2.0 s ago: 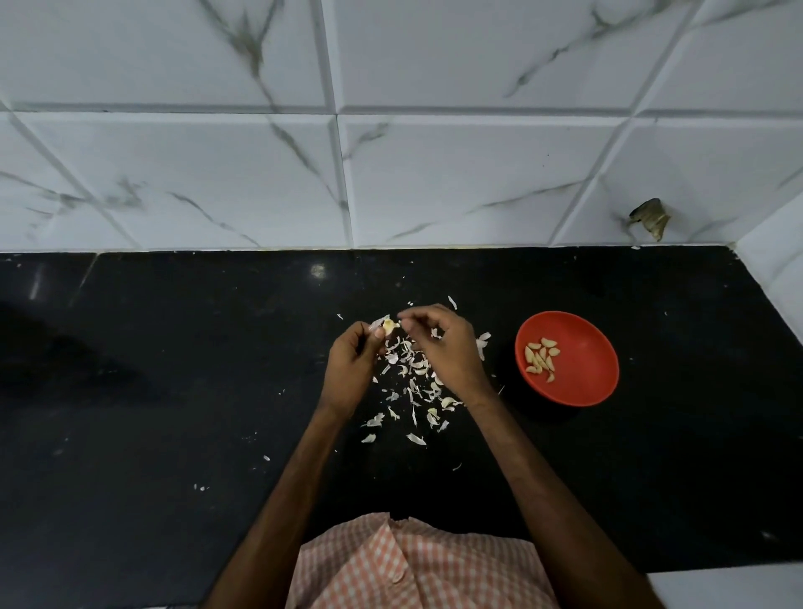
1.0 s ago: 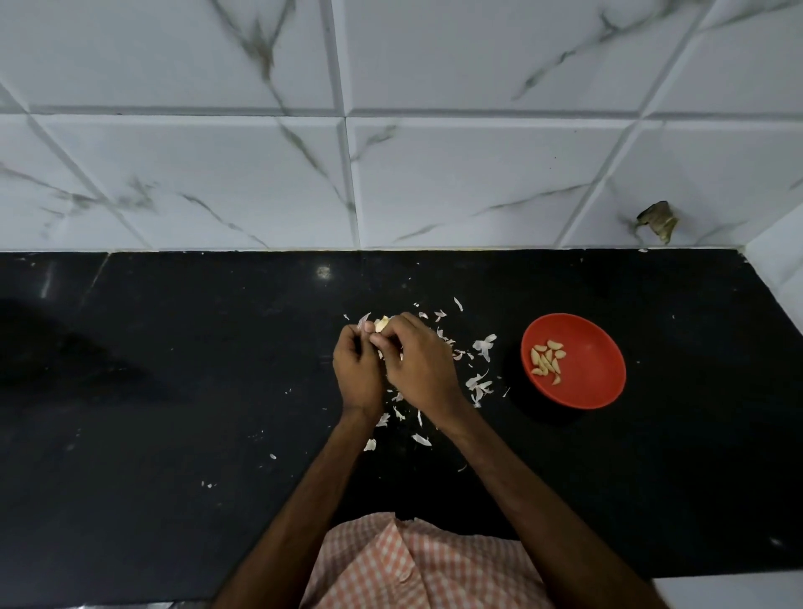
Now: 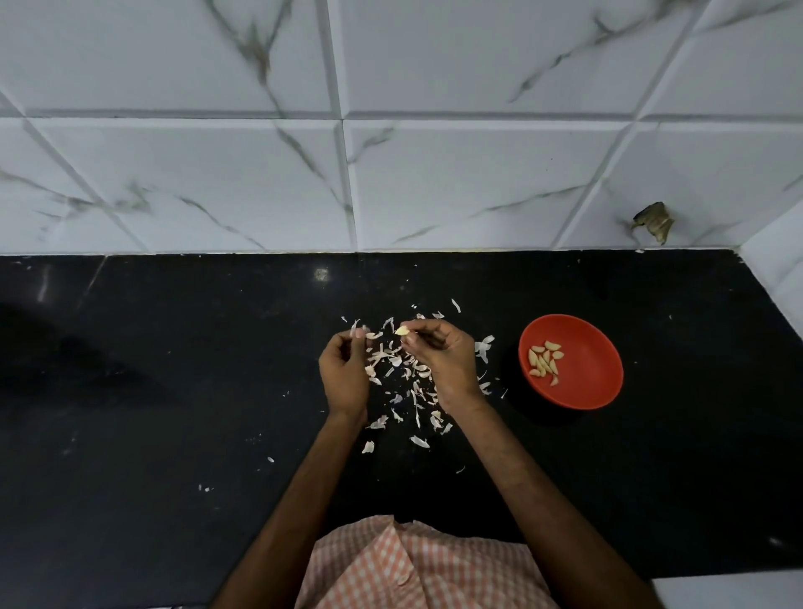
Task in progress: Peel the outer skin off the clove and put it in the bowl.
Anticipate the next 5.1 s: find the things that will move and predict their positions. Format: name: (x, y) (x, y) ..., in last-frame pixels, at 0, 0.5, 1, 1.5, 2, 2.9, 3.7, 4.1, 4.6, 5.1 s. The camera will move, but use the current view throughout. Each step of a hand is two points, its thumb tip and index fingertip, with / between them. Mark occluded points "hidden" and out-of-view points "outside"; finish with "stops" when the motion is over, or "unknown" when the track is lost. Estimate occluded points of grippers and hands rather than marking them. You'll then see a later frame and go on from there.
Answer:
garlic clove: (403, 330) (464, 334) (544, 366) hidden hidden hidden hidden hidden hidden hidden
garlic clove: hidden hidden hidden (448, 390) (440, 379) (431, 359) (432, 360) (425, 363) (429, 349) (420, 345)
left hand: (361, 331)/(367, 337) (394, 361)/(393, 355) (449, 409)/(447, 390) (451, 398)/(446, 392) (438, 384)/(441, 388) (428, 362)/(427, 369) (426, 367)/(434, 369) (424, 366)/(431, 371) (430, 356)/(439, 357) (419, 346)/(435, 341)
right hand: (407, 341)/(408, 327) (461, 345)/(464, 329) (547, 373)/(546, 356) (455, 387)/(453, 385) (448, 372)/(452, 389) (431, 358)/(437, 354) (433, 360)/(435, 353) (435, 356)/(430, 359) (439, 346)/(437, 347) (440, 355)/(430, 356)

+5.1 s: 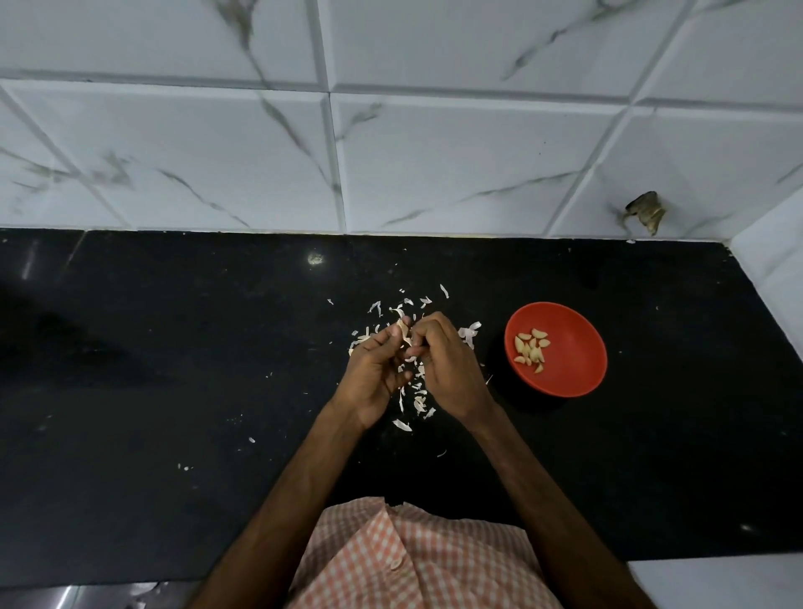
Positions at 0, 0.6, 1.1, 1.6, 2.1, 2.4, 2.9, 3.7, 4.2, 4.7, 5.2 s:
garlic clove: (403, 328) (403, 328) (409, 331) (400, 326) (401, 322) (399, 326) (396, 329) (389, 320) (396, 330) (388, 327) (386, 327)
left hand: (402, 329)/(418, 324) (402, 326)/(413, 333) (403, 334)/(413, 342) (398, 327)/(407, 332) (394, 324)/(403, 328) (396, 327)/(402, 331) (389, 330)/(395, 339) (378, 316)/(382, 320) (389, 326)/(393, 325) (383, 326)/(385, 327) (380, 324)/(383, 325)
right hand: (422, 338)/(413, 340) (407, 321)/(411, 318) (416, 318)/(416, 324) (407, 324)/(405, 321) (417, 318)/(409, 314) (404, 323)/(404, 319) (397, 325)/(397, 323) (396, 327)/(397, 326) (400, 322)/(398, 324) (392, 327)/(392, 329) (394, 325)/(395, 328)

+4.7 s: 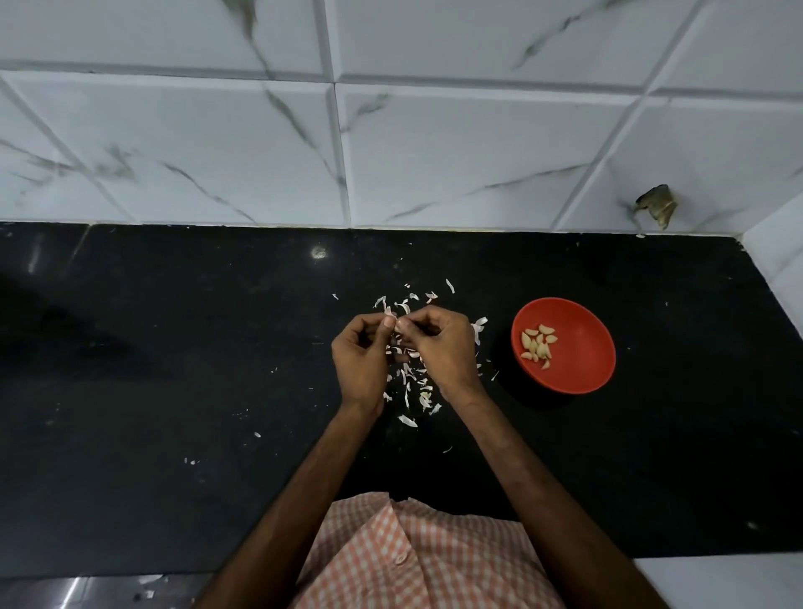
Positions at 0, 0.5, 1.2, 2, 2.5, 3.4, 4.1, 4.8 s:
left hand: (389, 321)/(391, 322) (386, 320)/(389, 321) (391, 323)/(398, 325) (392, 321)/(396, 330) (387, 316)/(397, 327) (406, 325)/(402, 325) (396, 324)/(403, 327) (403, 325)/(410, 329)
right hand: (398, 323)/(398, 325) (400, 321)/(401, 323) (412, 317)/(413, 314) (405, 322)/(404, 318) (406, 324)/(410, 316) (407, 323)/(407, 322) (401, 317)/(403, 316) (412, 314)/(410, 317)

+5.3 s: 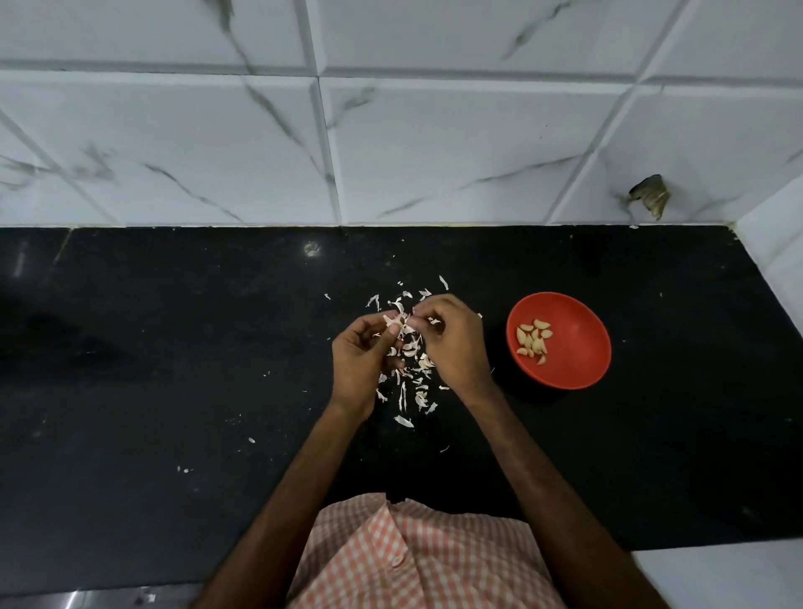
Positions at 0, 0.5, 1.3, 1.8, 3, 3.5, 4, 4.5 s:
garlic clove: (397, 321) (395, 327) (404, 331) (406, 331) (405, 334) (407, 339) (397, 329) (394, 334)
left hand: (396, 328)/(395, 319) (402, 332)/(392, 323) (406, 334)/(404, 330) (405, 334)/(408, 329) (407, 338)/(405, 327) (407, 350)/(410, 345) (391, 330)/(392, 327) (396, 337)/(396, 342)
right hand: (413, 318)/(417, 314) (421, 322)/(412, 311) (410, 328)/(412, 328) (412, 330)/(416, 326) (411, 337)/(414, 336) (410, 337)/(418, 338) (406, 333)/(405, 326) (403, 338)/(398, 327)

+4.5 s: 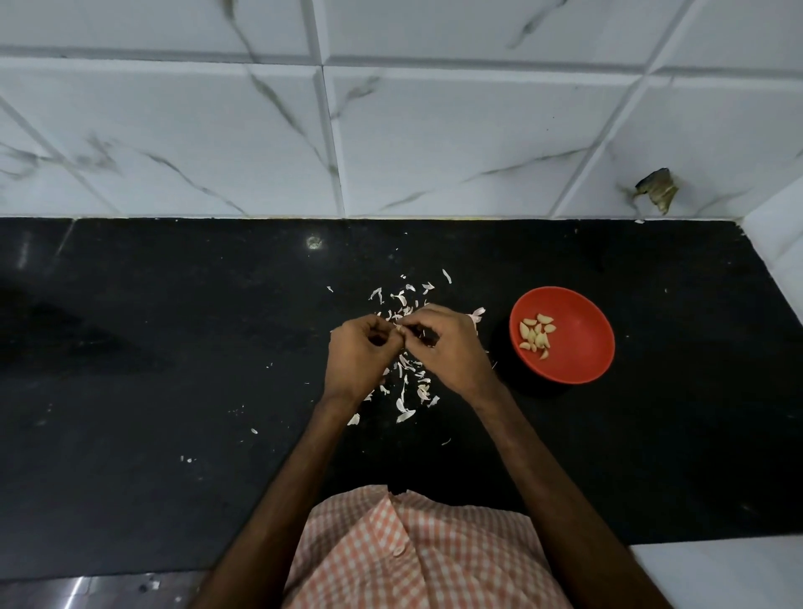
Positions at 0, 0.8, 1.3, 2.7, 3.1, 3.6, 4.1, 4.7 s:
garlic clove: (397, 326) (406, 322) (400, 320) (406, 316) (402, 317) (409, 315) (417, 307) (409, 310)
left hand: (399, 330)/(399, 335) (392, 321)/(398, 323) (399, 326)/(404, 315) (402, 320)/(413, 332) (398, 323)/(402, 343) (390, 321)/(399, 336) (413, 317)/(408, 300) (402, 317)/(406, 306)
right hand: (406, 331)/(401, 320) (413, 321)/(408, 314) (405, 322)/(404, 313) (410, 312)/(401, 316) (410, 320)/(404, 311) (416, 314)/(409, 307) (425, 311)/(422, 301) (412, 315)/(412, 316)

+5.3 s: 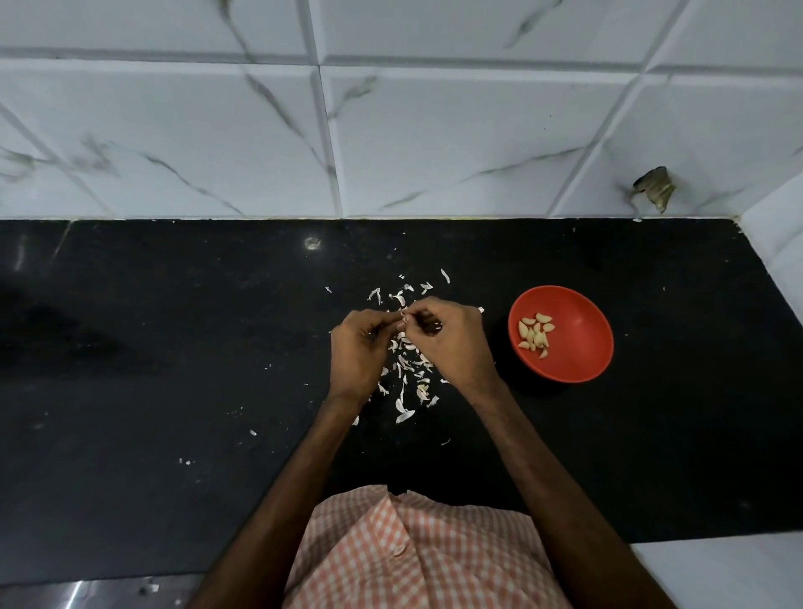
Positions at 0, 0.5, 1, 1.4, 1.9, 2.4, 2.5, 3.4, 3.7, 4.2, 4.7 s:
garlic clove: (405, 315) (409, 313) (403, 316) (398, 321) (400, 315) (401, 312) (400, 309) (380, 297) (387, 303) (391, 312) (389, 314)
left hand: (402, 324)/(404, 313) (402, 317)/(408, 311) (400, 315)/(413, 321) (395, 318)/(402, 335) (397, 317)/(412, 316) (398, 316)/(405, 306) (399, 315)/(404, 303) (382, 305)/(384, 294) (392, 311)/(388, 308) (394, 315)/(391, 317) (394, 317)/(391, 319)
right hand: (410, 317)/(407, 313) (414, 314)/(415, 312) (409, 319)/(412, 308) (405, 326)/(406, 317) (420, 310)/(409, 311) (409, 305)/(412, 307) (409, 308)/(414, 310) (412, 296)/(404, 288) (399, 307)/(397, 303) (402, 314)/(403, 312) (397, 316)/(398, 314)

